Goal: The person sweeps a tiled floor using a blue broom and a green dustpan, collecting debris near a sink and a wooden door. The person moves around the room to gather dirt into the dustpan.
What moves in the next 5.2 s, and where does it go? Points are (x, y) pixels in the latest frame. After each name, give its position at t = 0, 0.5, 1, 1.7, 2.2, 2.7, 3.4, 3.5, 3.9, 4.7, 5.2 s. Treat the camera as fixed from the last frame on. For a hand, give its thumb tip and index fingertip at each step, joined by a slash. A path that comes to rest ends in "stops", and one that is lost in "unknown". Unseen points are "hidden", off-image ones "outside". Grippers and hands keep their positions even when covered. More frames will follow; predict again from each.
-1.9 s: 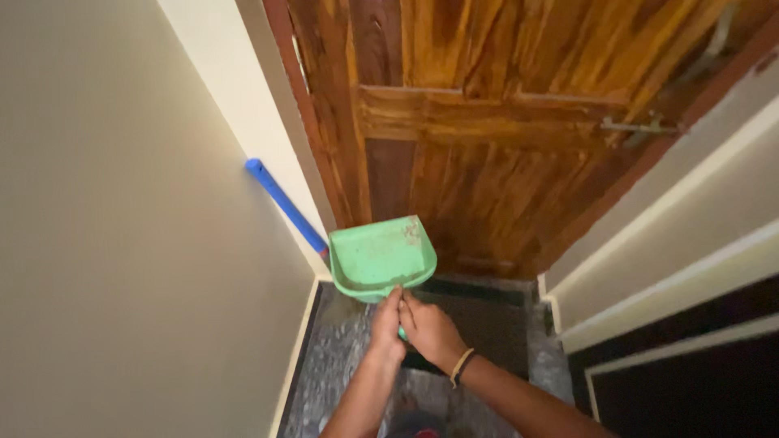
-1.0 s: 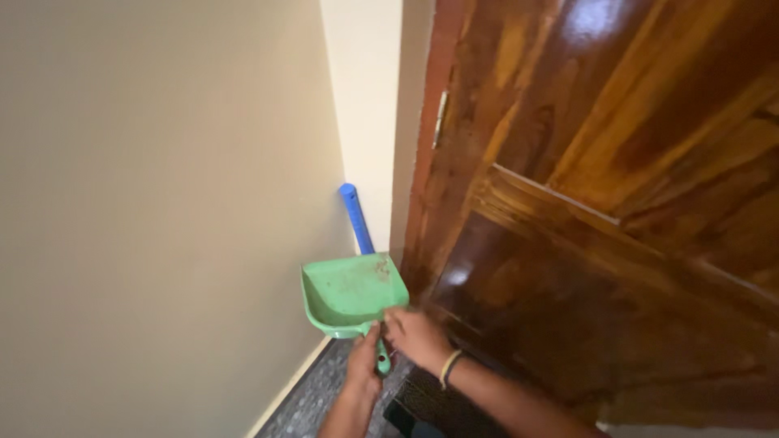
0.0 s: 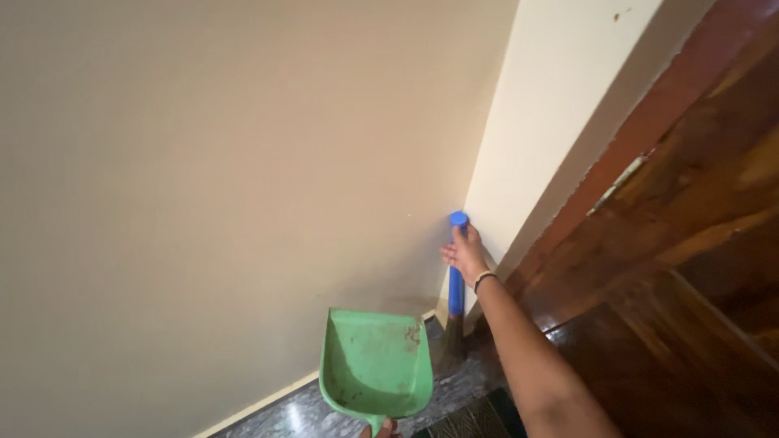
green plastic dustpan: (376, 365) (365, 339) (358, 349) (300, 372) (300, 383) (294, 384) (293, 388) (297, 386) (310, 381) (294, 400) (295, 407)
blue-handled grass broom: (456, 293) (463, 329) (462, 398) (411, 407) (386, 396) (415, 359) (398, 370) (419, 361) (404, 333) (365, 358) (421, 357)
left hand: (391, 398)/(395, 391) (371, 391)/(376, 397) (364, 376)/(368, 386) (309, 389)/(313, 401) (313, 394)/(314, 406) (307, 397)/(315, 417) (308, 396)/(319, 408) (312, 393)/(321, 403) (322, 383)/(328, 391) (312, 396)/(316, 402) (313, 402)/(319, 410)
right hand: (454, 224)/(459, 222) (473, 326)/(474, 328) outside outside outside (419, 433)/(420, 417) outside/(460, 428) outside/(484, 432) (402, 373)/(407, 376) (444, 398)/(438, 386) (430, 396)/(436, 397)

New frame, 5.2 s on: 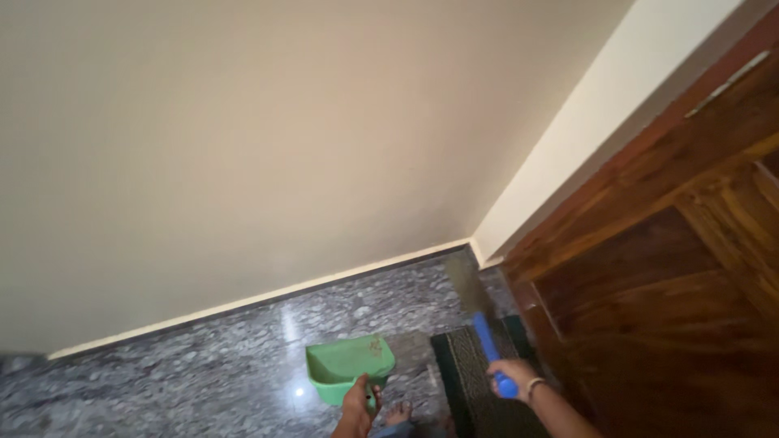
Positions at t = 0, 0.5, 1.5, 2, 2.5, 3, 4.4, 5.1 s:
green plastic dustpan: (349, 367) (308, 406) outside outside outside outside outside outside
blue-handled grass broom: (482, 327) (358, 367) (443, 369) outside outside outside outside outside
left hand: (367, 365)/(372, 373) (324, 395)/(331, 400) (330, 427)/(341, 428) outside outside outside outside outside
right hand: (484, 365)/(487, 367) (398, 403)/(402, 405) (432, 400)/(435, 397) outside outside outside outside outside

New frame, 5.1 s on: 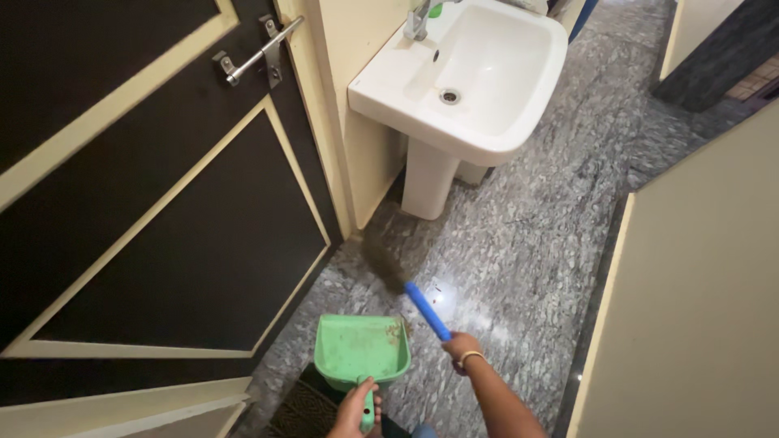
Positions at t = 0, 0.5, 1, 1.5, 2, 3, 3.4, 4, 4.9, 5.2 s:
green plastic dustpan: (362, 352) (372, 360) (394, 361) (406, 351) (421, 319) (426, 244) (452, 224) (463, 213) (475, 212) (481, 217)
blue-handled grass broom: (415, 294) (457, 315) (490, 366) (497, 406) (542, 356) (488, 246) (502, 222) (495, 203) (506, 256) (535, 266)
left hand: (372, 372)/(379, 381) (384, 380)/(391, 389) (407, 385)/(411, 394) (422, 373)/(426, 380) (431, 346)/(431, 354) (429, 267)/(428, 270) (447, 257)/(441, 252) (458, 241)/(454, 228) (463, 226)/(461, 222) (468, 230)/(465, 224)
right hand: (444, 344)/(442, 335) (475, 392)/(483, 376) outside/(545, 423) outside (599, 431)/(592, 412) (501, 311)/(507, 300) (517, 285)/(517, 277) (502, 258)/(509, 252) (504, 305)/(507, 302) (502, 304)/(508, 314)

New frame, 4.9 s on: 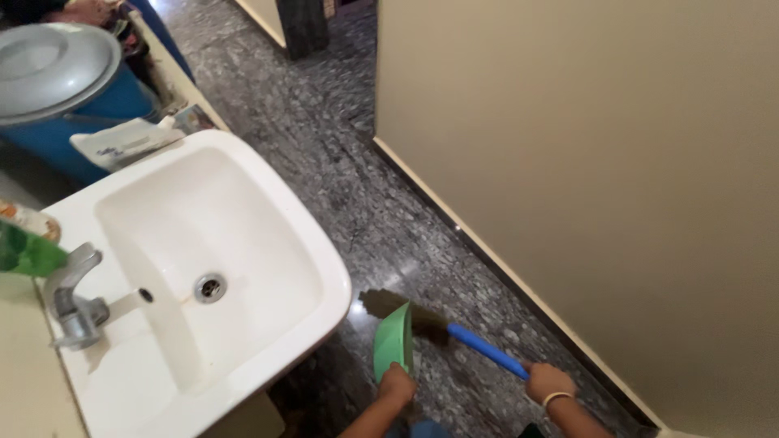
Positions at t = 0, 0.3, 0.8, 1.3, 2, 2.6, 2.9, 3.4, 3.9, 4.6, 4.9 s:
green plastic dustpan: (393, 343) (403, 339) (437, 349) (437, 364) (416, 327) (387, 316) (386, 303) (394, 253) (404, 244) (384, 212) (383, 196)
blue-handled grass broom: (463, 333) (485, 308) (517, 359) (492, 316) (465, 329) (474, 303) (454, 308) (437, 233) (459, 243) (463, 216) (435, 197)
left hand: (408, 372)/(398, 367) (416, 369)/(402, 362) (450, 374)/(444, 374) (457, 382)/(458, 389) (437, 353)/(436, 358) (404, 341)/(405, 345) (404, 325)/(405, 330) (412, 269)/(415, 275) (419, 257)/(421, 263) (396, 220)/(400, 224) (391, 202)/(396, 210)
right hand: (530, 378)/(521, 365) (529, 382)/(534, 371) (500, 386)/(504, 393) (523, 387)/(518, 379) (466, 361)/(470, 367) (488, 353)/(488, 351) (440, 343)/(447, 346) (473, 283)/(475, 271) (463, 279)/(466, 281) (468, 246)/(471, 248) (446, 227)/(450, 229)

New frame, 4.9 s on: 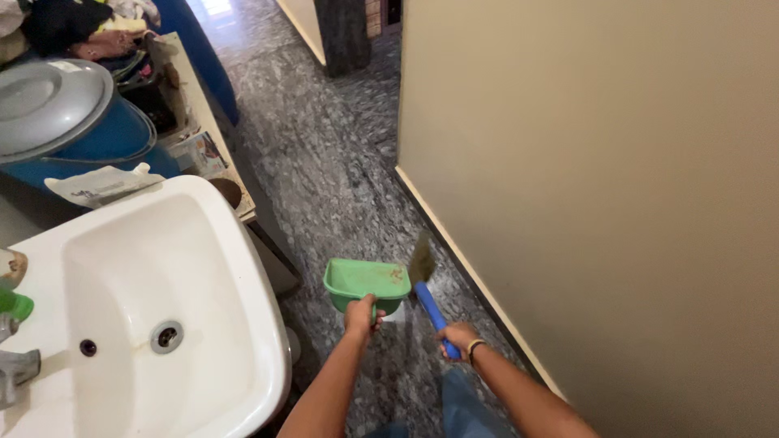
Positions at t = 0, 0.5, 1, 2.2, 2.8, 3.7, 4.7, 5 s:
green plastic dustpan: (366, 285) (379, 287) (377, 305) (352, 360) (355, 361) (362, 360) (338, 411) (337, 414)
blue-handled grass broom: (425, 296) (462, 246) (434, 254) (415, 338) (424, 308) (457, 312) (326, 339) (350, 339)
left hand: (373, 295)/(379, 302) (389, 293)/(395, 301) (401, 331)/(387, 334) (386, 395)/(367, 387) (389, 398)/(373, 390) (395, 392)/(379, 388) (374, 437)/(357, 430) outside
right hand: (430, 335)/(435, 337) (493, 299)/(489, 284) (471, 295)/(464, 286) (513, 369)/(493, 345) (505, 339)/(489, 320) (538, 355)/(525, 333) (416, 350)/(403, 333) (414, 345)/(406, 340)

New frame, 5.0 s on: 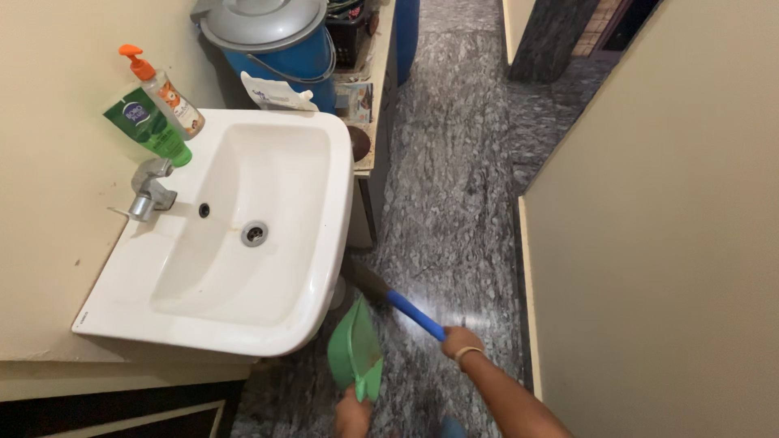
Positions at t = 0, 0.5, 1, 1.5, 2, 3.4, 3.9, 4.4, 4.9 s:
green plastic dustpan: (355, 348) (381, 338) (385, 333) (383, 330) (400, 309) (513, 354) outside outside outside
blue-handled grass broom: (398, 301) (461, 291) (477, 345) (467, 299) (492, 328) (547, 427) outside outside outside
left hand: (367, 391)/(356, 379) (392, 380)/(383, 362) (401, 373)/(384, 356) (398, 368)/(384, 351) (407, 350)/(398, 337) (497, 379)/(490, 371) outside outside outside
right hand: (445, 342)/(441, 334) (502, 359)/(504, 346) (547, 399)/(544, 387) (515, 375)/(520, 353) (556, 394)/(547, 380) outside outside outside outside

